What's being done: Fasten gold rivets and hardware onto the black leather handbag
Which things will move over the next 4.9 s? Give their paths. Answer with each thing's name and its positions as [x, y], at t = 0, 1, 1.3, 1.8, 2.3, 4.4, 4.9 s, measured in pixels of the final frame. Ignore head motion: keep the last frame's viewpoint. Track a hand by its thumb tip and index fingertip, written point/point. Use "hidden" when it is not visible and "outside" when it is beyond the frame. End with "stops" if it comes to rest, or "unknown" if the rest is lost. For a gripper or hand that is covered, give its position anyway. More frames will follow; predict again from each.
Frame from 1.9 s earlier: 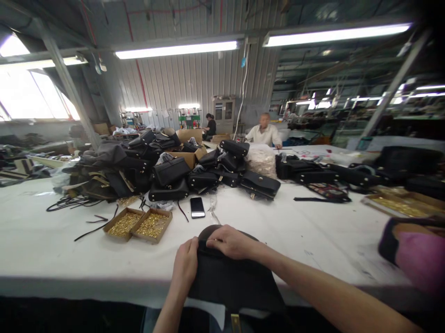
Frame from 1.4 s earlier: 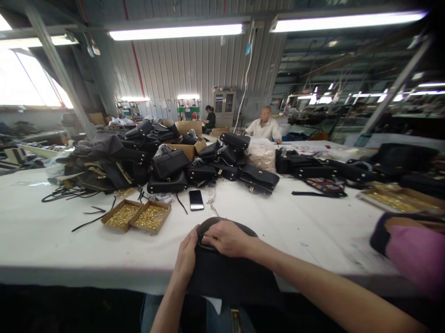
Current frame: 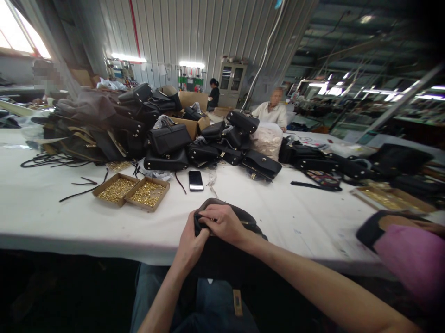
right hand: [201, 219]/[196, 219] [201, 220]/[195, 219] [201, 220]/[195, 220] [203, 221]/[197, 220] [202, 220]/[198, 221] [157, 192]/[157, 191] [147, 198]/[148, 195]

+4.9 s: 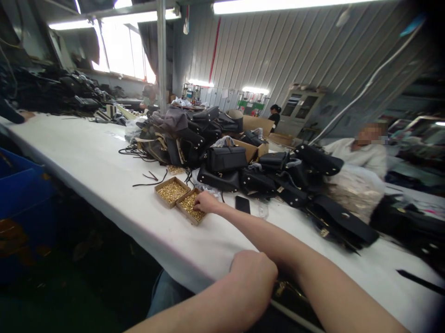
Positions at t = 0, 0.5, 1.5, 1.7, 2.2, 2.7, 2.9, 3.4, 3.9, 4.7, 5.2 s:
right hand: [195, 209]/[196, 206] [209, 198]/[205, 198] [276, 293]/[271, 293] [272, 298]/[269, 295] [274, 311]/[268, 293] [271, 313]/[265, 294] [271, 314]/[263, 295] [273, 320]/[260, 297] [273, 322]/[258, 294] [275, 322]/[264, 310] [273, 323]/[272, 320]

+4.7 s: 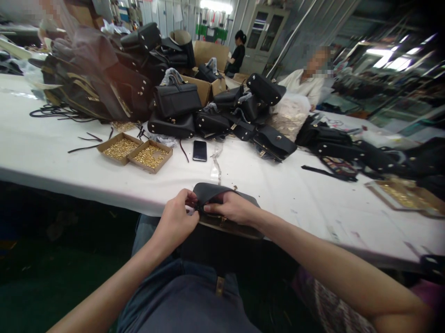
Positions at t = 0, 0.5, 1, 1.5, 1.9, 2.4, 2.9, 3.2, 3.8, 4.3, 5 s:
black leather handbag with gold clasp: [225, 231] [223, 236] [228, 257] [235, 285] [233, 287] [225, 300] [224, 301] [223, 298] [224, 300] [226, 299] [228, 300]
left hand: [196, 212]/[198, 201] [195, 209]/[205, 205] [199, 221]/[208, 225] [202, 248]/[201, 244] [196, 269]/[197, 265] [195, 268]/[194, 273] [195, 269]/[198, 275] [193, 266]/[196, 268] [195, 268]/[195, 273] [198, 267]/[199, 268] [197, 268]/[205, 264]
right hand: [205, 210]/[202, 208] [204, 211]/[206, 211] [208, 220]/[208, 222] [211, 246]/[207, 246] [206, 258]/[205, 260] [200, 261]/[198, 265] [202, 266]/[201, 270] [201, 263]/[199, 266] [203, 267]/[199, 270] [205, 264]/[203, 267] [205, 264]/[205, 266]

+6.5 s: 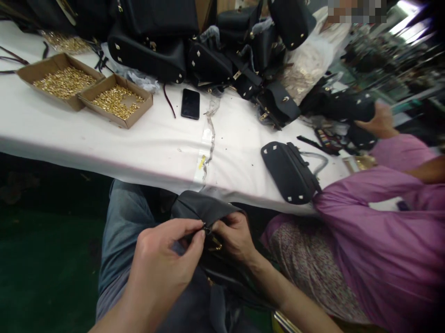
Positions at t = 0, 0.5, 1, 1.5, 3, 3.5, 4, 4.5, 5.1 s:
black leather handbag with gold clasp: [214, 242] [211, 229] [216, 234] [216, 226] hidden hidden [240, 180] [241, 199] [231, 197]
left hand: [201, 230]/[207, 226] [209, 255]/[230, 246] [218, 269]/[239, 261] [219, 256]/[231, 251] unknown
right hand: [207, 222]/[205, 219] [210, 229]/[208, 222] [218, 231]/[213, 219] [213, 225]/[212, 213] unknown

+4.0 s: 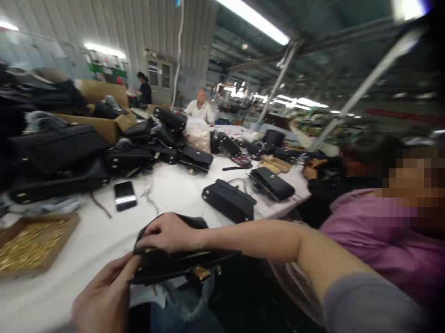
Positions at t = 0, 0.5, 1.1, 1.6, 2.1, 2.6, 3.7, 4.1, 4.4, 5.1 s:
black leather handbag with gold clasp: [177, 259] [181, 285] [170, 292] [168, 304] [172, 302] [171, 295] [180, 282] [186, 283] [192, 284] [187, 279]
right hand: [136, 248]/[139, 248] [142, 259]/[127, 261] [134, 257]/[129, 257] [136, 264]/[133, 261] [142, 265]/[143, 264] [144, 265]/[146, 271] [165, 247]/[153, 245] [165, 243]/[163, 235] [165, 242]/[166, 233] [166, 243]/[168, 238]

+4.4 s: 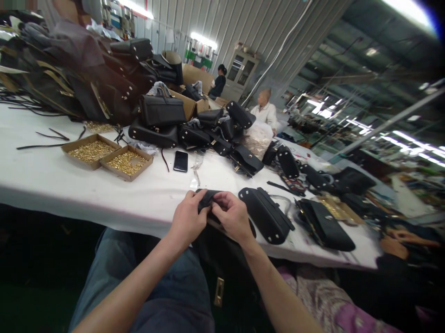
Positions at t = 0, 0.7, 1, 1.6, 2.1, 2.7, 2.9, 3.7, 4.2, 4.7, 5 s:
black leather handbag with gold clasp: [221, 242] [219, 237] [218, 236] [216, 236] [215, 232] [214, 230] [215, 231] [215, 235] [216, 236] [220, 239] [221, 241]
left hand: [206, 206]/[209, 190] [197, 207]/[208, 206] [204, 204]/[210, 200] [204, 201]/[211, 199] [206, 201]/[214, 201] [203, 202]/[212, 200] [203, 203]/[211, 201] [204, 202]/[208, 207] stops

